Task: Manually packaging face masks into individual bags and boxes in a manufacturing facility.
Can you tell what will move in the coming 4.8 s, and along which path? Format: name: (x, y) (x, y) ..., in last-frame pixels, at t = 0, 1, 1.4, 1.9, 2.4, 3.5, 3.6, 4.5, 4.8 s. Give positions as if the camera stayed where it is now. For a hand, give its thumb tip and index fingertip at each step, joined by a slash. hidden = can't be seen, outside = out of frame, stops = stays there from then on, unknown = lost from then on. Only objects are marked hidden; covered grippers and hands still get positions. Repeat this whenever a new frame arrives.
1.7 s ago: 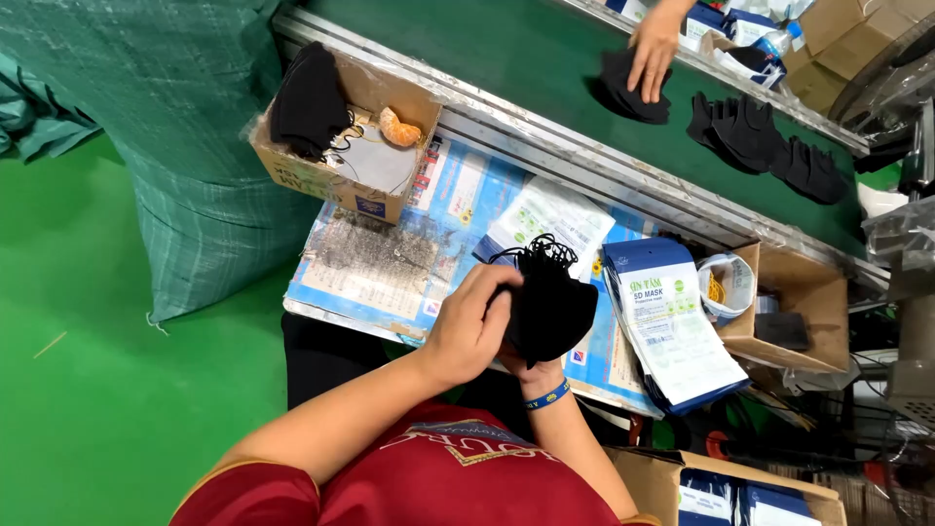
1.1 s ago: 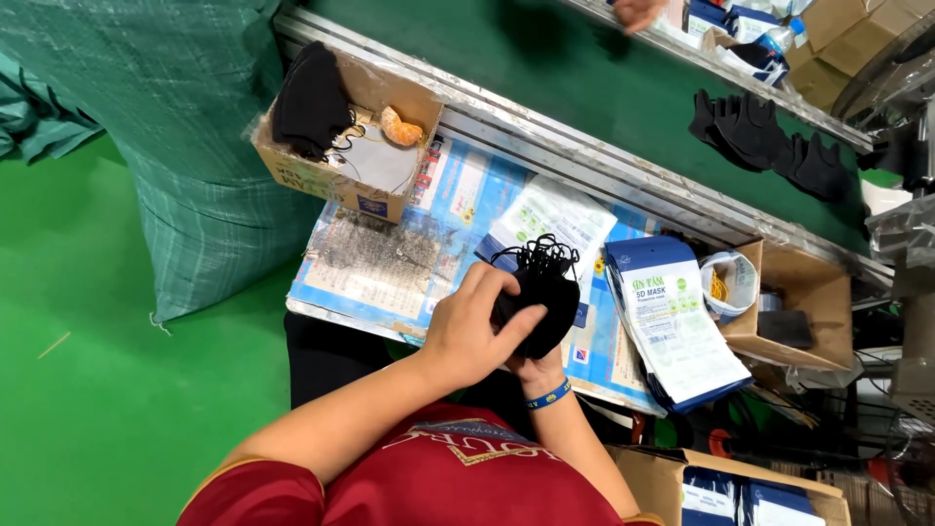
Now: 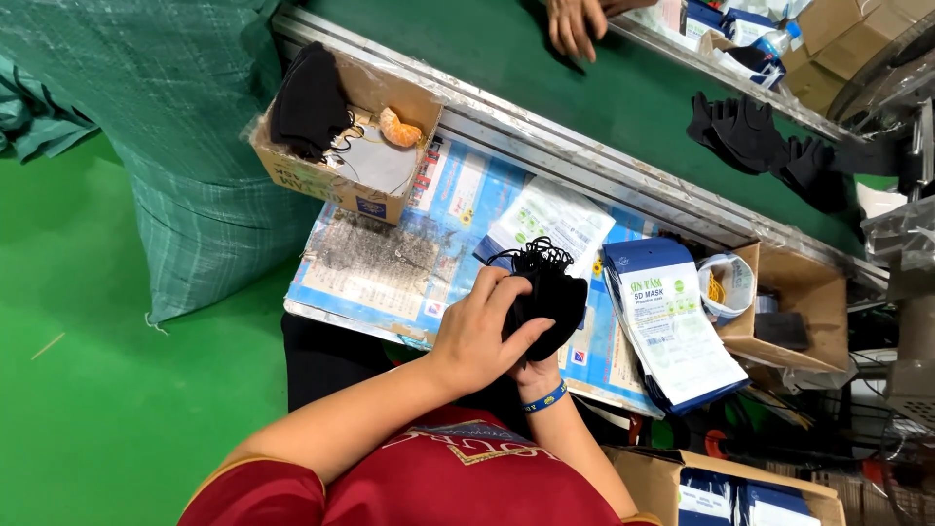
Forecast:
stack of black masks: (548, 304) (548, 297) (541, 281) (255, 232) (15, 306) (182, 281) (248, 268) (497, 291) (423, 314)
small bunch of black masks: hidden hidden hidden (485, 195) (358, 127) (303, 102) stops
left hand: (544, 327)/(525, 288) (551, 337)/(534, 295) (523, 304)/(524, 241) (216, 244)/(115, 186) outside (139, 293)/(44, 240) (202, 283)/(140, 221) (462, 304)/(461, 242) (417, 309)/(419, 312)
right hand: (546, 296)/(517, 281) (552, 296)/(523, 277) (559, 288)/(522, 267) (495, 204)/(486, 176) (361, 103)/(372, 107) (258, 109)/(266, 39) (333, 142)/(310, 127) (466, 311)/(456, 281) (531, 280)/(527, 270)

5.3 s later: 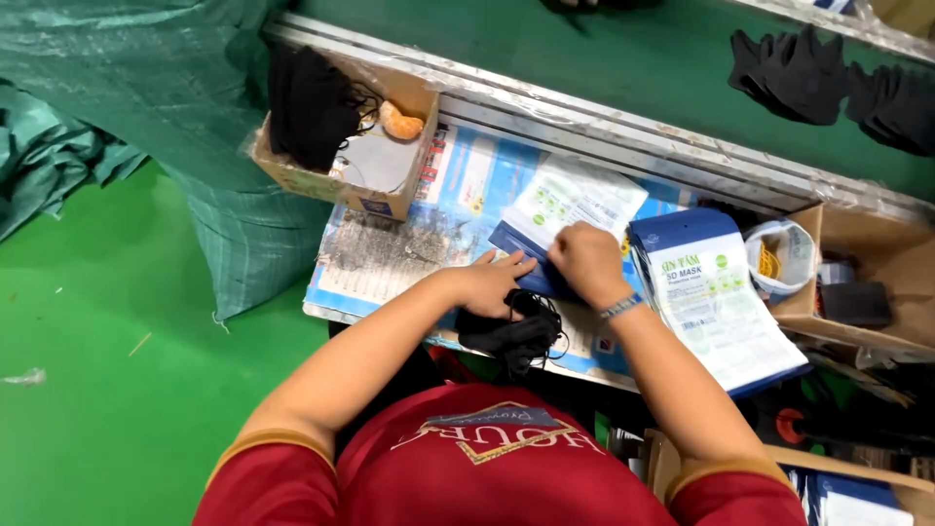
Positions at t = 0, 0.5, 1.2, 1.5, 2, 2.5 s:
stack of black masks: (511, 330) (517, 336) (518, 327) (478, 251) (473, 283) (524, 270)
white and blue mask pouch: (570, 212) (562, 211) (565, 211) (588, 218) (523, 213) (563, 312)
left hand: (517, 325)/(525, 308) (522, 325)/(527, 303) (520, 327)/(530, 310) (456, 258)/(473, 232) (468, 229)/(474, 220) (495, 245)/(513, 226)
right hand: (552, 248)/(560, 251) (540, 260)/(549, 260) (556, 234)/(543, 226) (587, 226)/(568, 215) (531, 279)/(498, 254) (559, 266)/(554, 240)

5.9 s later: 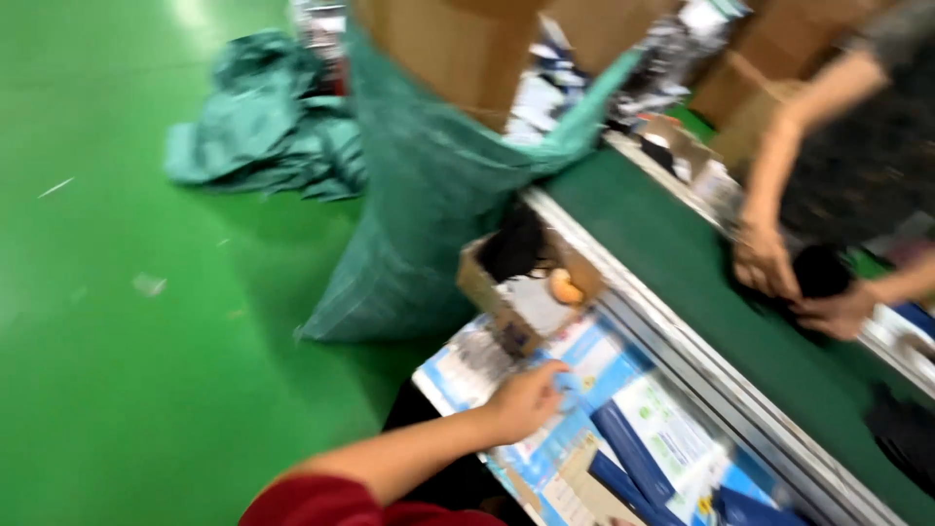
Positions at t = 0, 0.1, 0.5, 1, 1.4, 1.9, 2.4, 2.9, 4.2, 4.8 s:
stack of black masks: (903, 434) (903, 434) (903, 434) (869, 376) (763, 310) (795, 312) (666, 451) (583, 469) outside outside
white and blue mask pouch: (657, 438) (657, 438) (657, 438) (657, 438) (657, 438) (657, 438) (657, 438) (657, 438) (679, 451) (680, 465)
left hand: (556, 399)/(566, 373) (527, 389)/(536, 364) (528, 376)/(535, 359) (519, 397)/(525, 389) (673, 390)/(684, 369) (788, 327)/(757, 276) (628, 448)/(664, 392) (570, 490)/(577, 441) (618, 518)/(651, 482) (603, 524)/(628, 478)

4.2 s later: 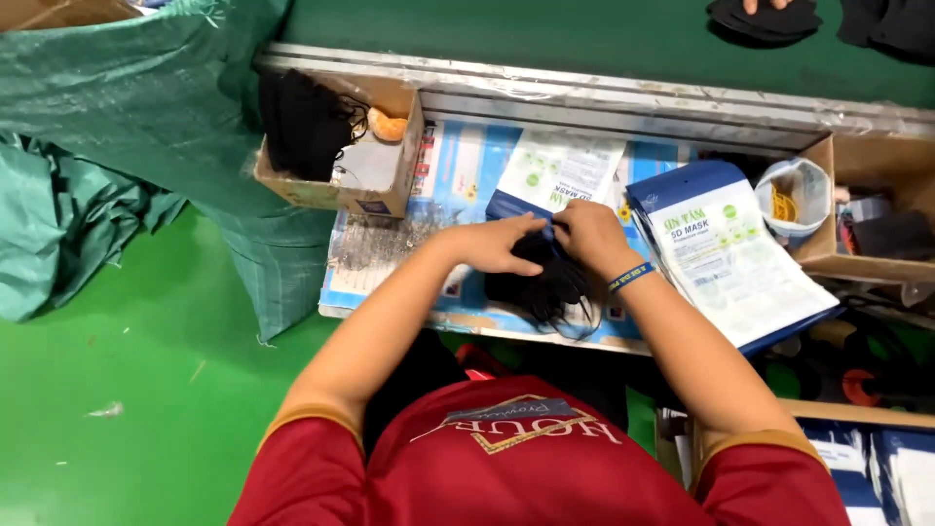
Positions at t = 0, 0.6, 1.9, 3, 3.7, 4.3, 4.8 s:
stack of black masks: (541, 286) (531, 304) (472, 230) hidden hidden hidden hidden
white and blue mask pouch: (555, 183) (553, 195) (568, 222) (531, 344) (573, 345) outside hidden
left hand: (536, 277)/(548, 227) (538, 287)/(538, 237) (501, 227)/(510, 214) unknown
right hand: (555, 230)/(555, 222) (554, 194)/(538, 189) (509, 263)/(503, 216) (540, 350)/(531, 327) (630, 298)/(627, 290) (736, 287)/(738, 265) (575, 287)/(606, 253)

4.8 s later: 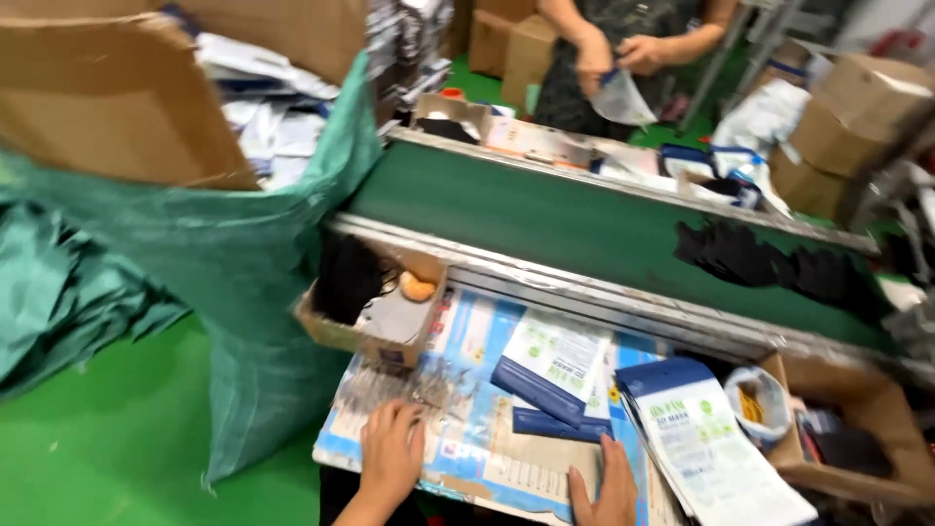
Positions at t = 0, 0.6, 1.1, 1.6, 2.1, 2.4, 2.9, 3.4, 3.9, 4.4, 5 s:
stack of black masks: (728, 253) (728, 253) (728, 253) (529, 229) (517, 229) (540, 291) (492, 441) (501, 470) (506, 497) (511, 473) (478, 482)
left hand: (421, 432)/(419, 411) (421, 430)/(417, 412) (425, 425)/(420, 406) (487, 340)/(479, 323) (523, 230)/(493, 210) (534, 301)/(520, 227) (485, 481)/(483, 400) (473, 485)/(487, 442) (477, 491)/(497, 443) (493, 470)/(505, 428) (479, 468)/(480, 439)
right hand: (573, 473)/(605, 442) (578, 484)/(603, 458) (697, 297)/(733, 273) (539, 258)/(564, 239) (524, 256)/(540, 244) (574, 316)/(566, 290) (491, 471)/(499, 437) (513, 496)/(518, 450) (517, 496)/(522, 459) (518, 493)/(520, 445) (553, 409)/(553, 402)

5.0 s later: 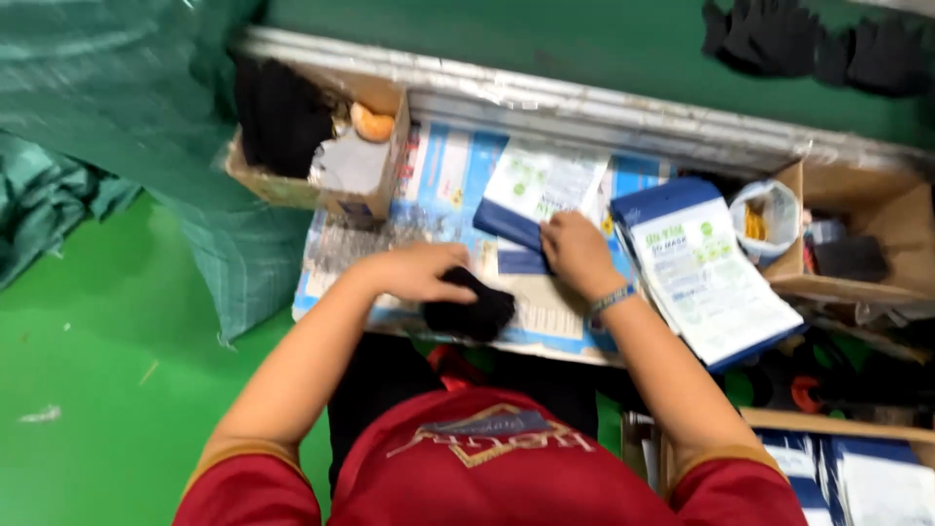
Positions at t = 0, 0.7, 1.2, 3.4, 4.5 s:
stack of black masks: (470, 308) (518, 312) (492, 263) hidden hidden
white and blue mask pouch: (538, 193) (548, 199) (579, 232) (523, 327) (565, 336)
left hand: (469, 295)/(468, 268) (520, 294)/(525, 269) (494, 243)/(499, 223) (488, 352)/(491, 332) (531, 343)/(510, 337)
right hand: (544, 228)/(544, 220) (538, 202)/(528, 195) (534, 239)/(528, 221) (528, 341)/(518, 332) (616, 313)/(612, 308)

